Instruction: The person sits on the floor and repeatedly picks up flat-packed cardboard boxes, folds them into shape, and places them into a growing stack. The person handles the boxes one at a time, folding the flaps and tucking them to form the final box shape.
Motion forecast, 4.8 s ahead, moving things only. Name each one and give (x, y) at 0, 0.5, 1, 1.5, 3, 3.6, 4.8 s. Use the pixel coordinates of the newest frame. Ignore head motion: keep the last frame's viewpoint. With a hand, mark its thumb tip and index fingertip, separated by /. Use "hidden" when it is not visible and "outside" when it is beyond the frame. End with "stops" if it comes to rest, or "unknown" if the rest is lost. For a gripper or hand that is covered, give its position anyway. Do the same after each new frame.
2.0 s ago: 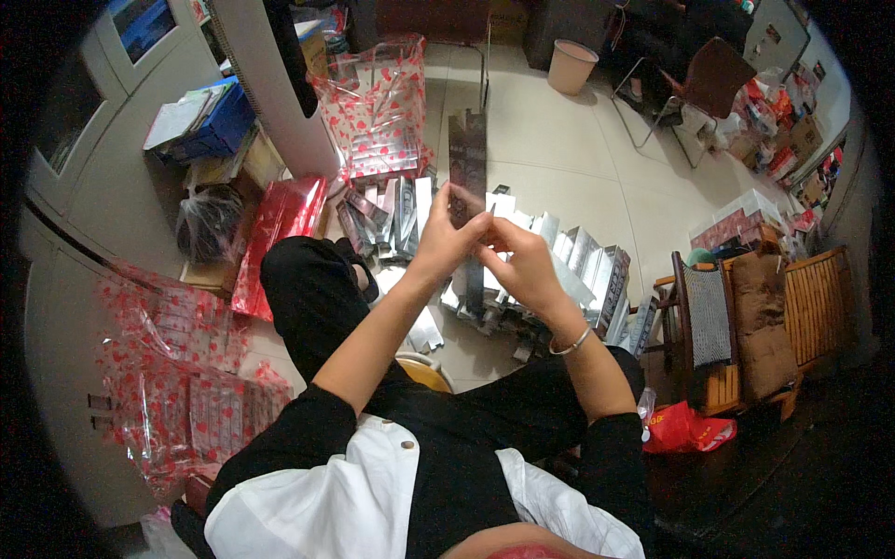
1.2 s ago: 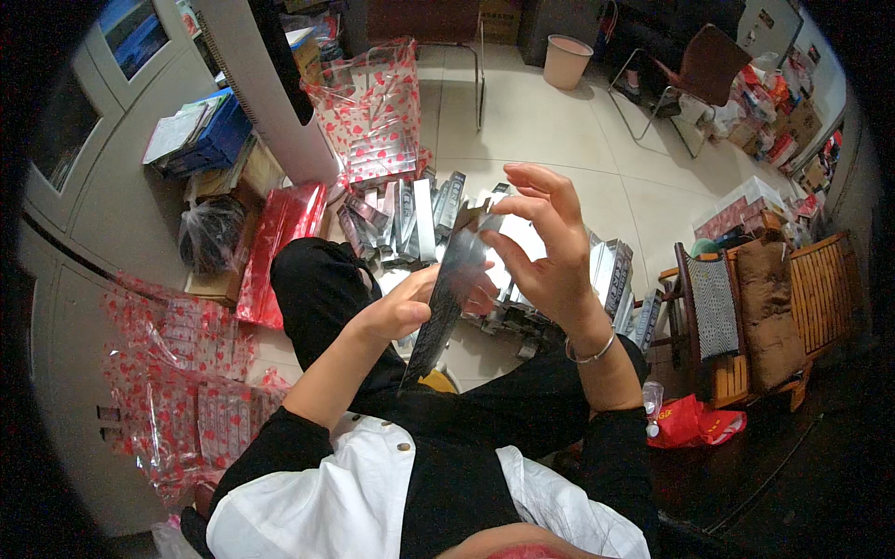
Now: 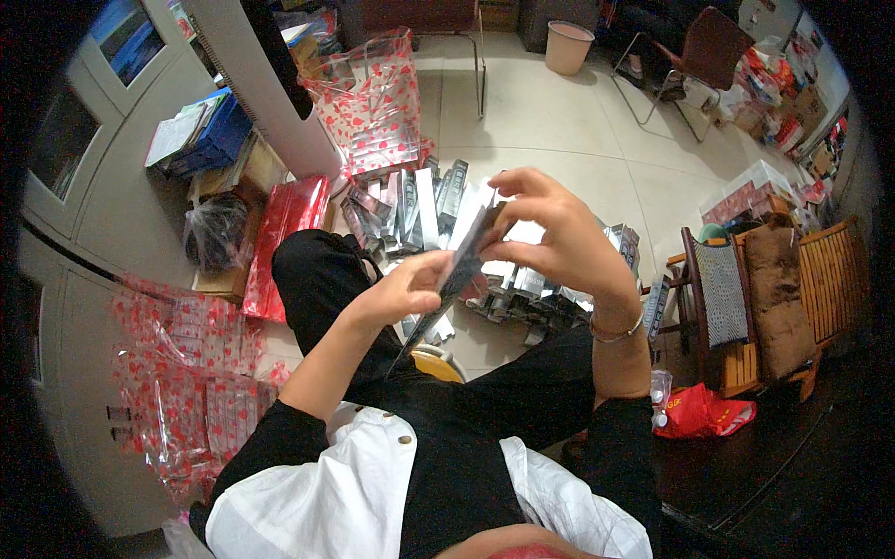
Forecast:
long silver printed cardboard box: (454, 273) (566, 191) (490, 134) (511, 222) (452, 243) (435, 261) (425, 279)
left hand: (442, 292)/(474, 264) (512, 282)/(508, 289) (463, 205)/(480, 217) (448, 223)/(432, 158) (420, 238)/(439, 213) (409, 238)/(437, 204) (406, 287)/(413, 246)
right hand: (496, 248)/(495, 211) (602, 126)/(571, 167) (489, 186)/(479, 201) (475, 234)/(476, 179) (459, 266)/(461, 221) (448, 293)/(441, 265) (434, 324)/(428, 303)

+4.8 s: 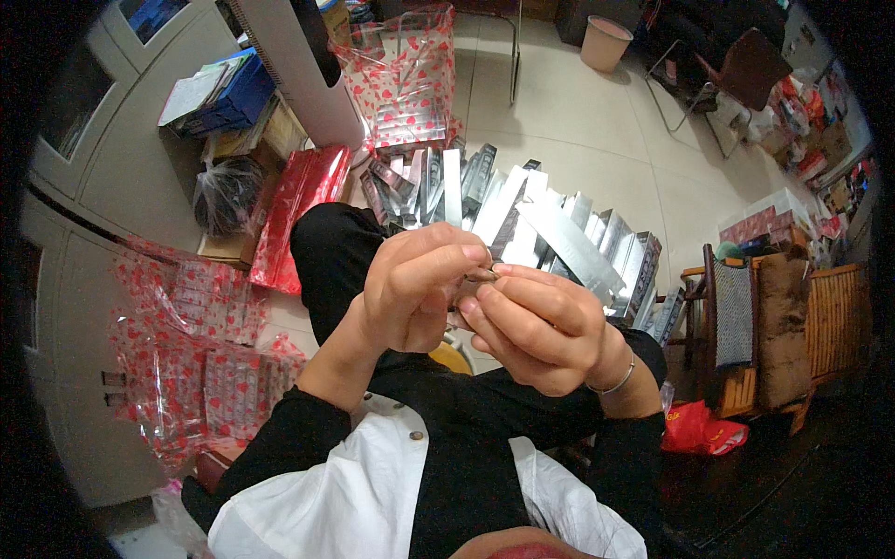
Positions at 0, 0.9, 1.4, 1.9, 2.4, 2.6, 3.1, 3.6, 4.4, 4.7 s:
long silver printed cardboard box: (475, 282) (446, 240) (473, 184) (458, 221) (489, 253) (483, 257) (480, 263) (479, 268) (479, 252) (490, 214)
left hand: (456, 291)/(473, 248) (490, 356)/(500, 345) (380, 189)/(400, 101) (420, 216)/(441, 182) (466, 232)/(493, 232) (462, 238)/(493, 229) (455, 254)/(493, 227) (457, 263)/(494, 227) (456, 268)/(465, 176) (476, 266)/(458, 218)
right hand: (476, 329)/(473, 306) (494, 255)/(459, 244) (463, 275)/(475, 213) (462, 276)/(475, 215) (495, 296)/(492, 245) (485, 303)/(483, 261) (489, 305)/(481, 283) (492, 309)/(484, 291) (472, 279)/(493, 216) (544, 176)/(559, 151)

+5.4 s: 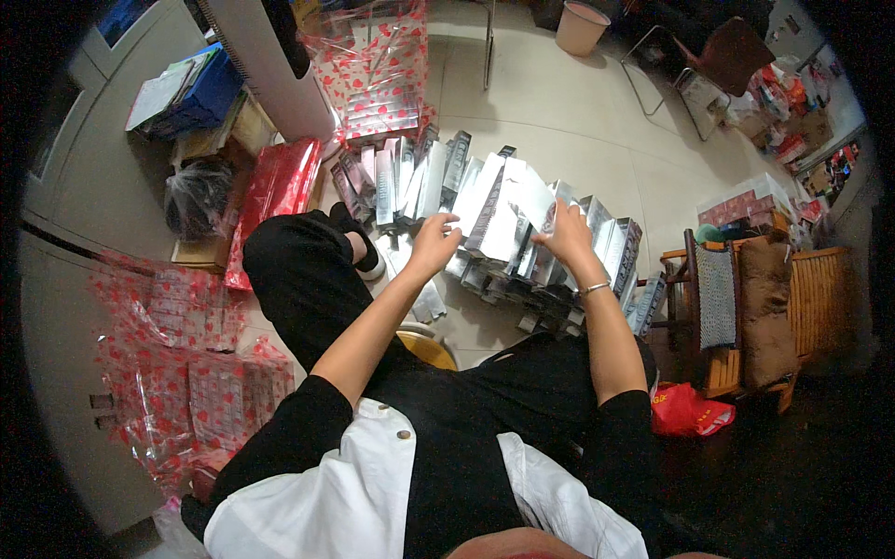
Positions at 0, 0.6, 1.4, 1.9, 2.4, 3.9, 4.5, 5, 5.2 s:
long silver printed cardboard box: (534, 203) (525, 290) (527, 318) (538, 276) (612, 235) (615, 252) (509, 266) (507, 293) (494, 293)
left hand: (458, 229)/(454, 217) (458, 221)/(521, 181) (472, 267)/(537, 246) (503, 210)/(507, 193) (526, 305)/(521, 299) (472, 238)/(489, 184) (477, 270)/(487, 237) (456, 234)/(476, 239) (445, 237)/(475, 222)
right hand: (532, 239)/(558, 199) (566, 164)/(581, 128) (546, 237)/(561, 220) (533, 198)/(538, 151) (657, 138)/(610, 166) (550, 238)/(518, 156) (456, 288)/(474, 192) (498, 293)/(508, 244) (478, 303)/(478, 275)

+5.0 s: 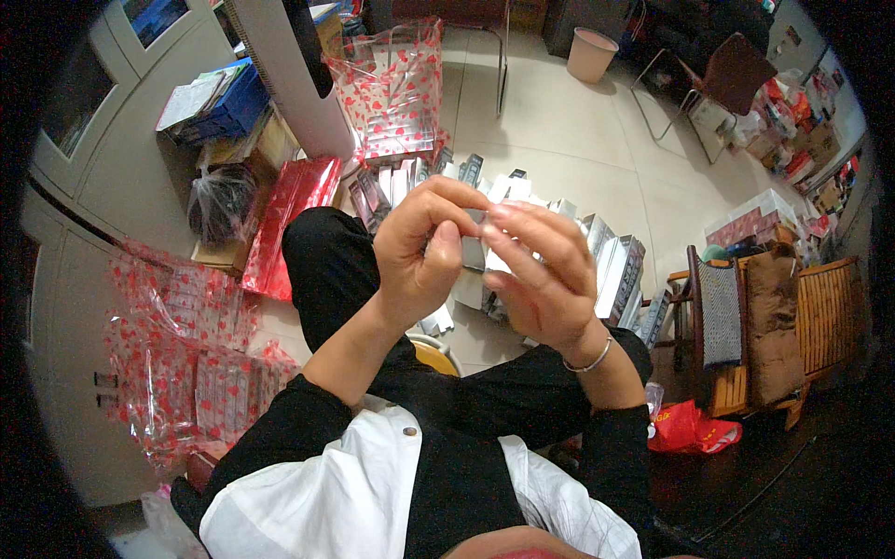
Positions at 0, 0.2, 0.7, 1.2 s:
long silver printed cardboard box: (473, 245) (463, 250) (442, 261) (444, 263)
left hand: (449, 223)/(466, 228) (439, 225)/(464, 213) (424, 244)/(450, 223) (429, 253)/(456, 226)
right hand: (483, 274)/(489, 227) (467, 285)/(465, 255) (460, 297)/(458, 273) (461, 301)/(460, 278)

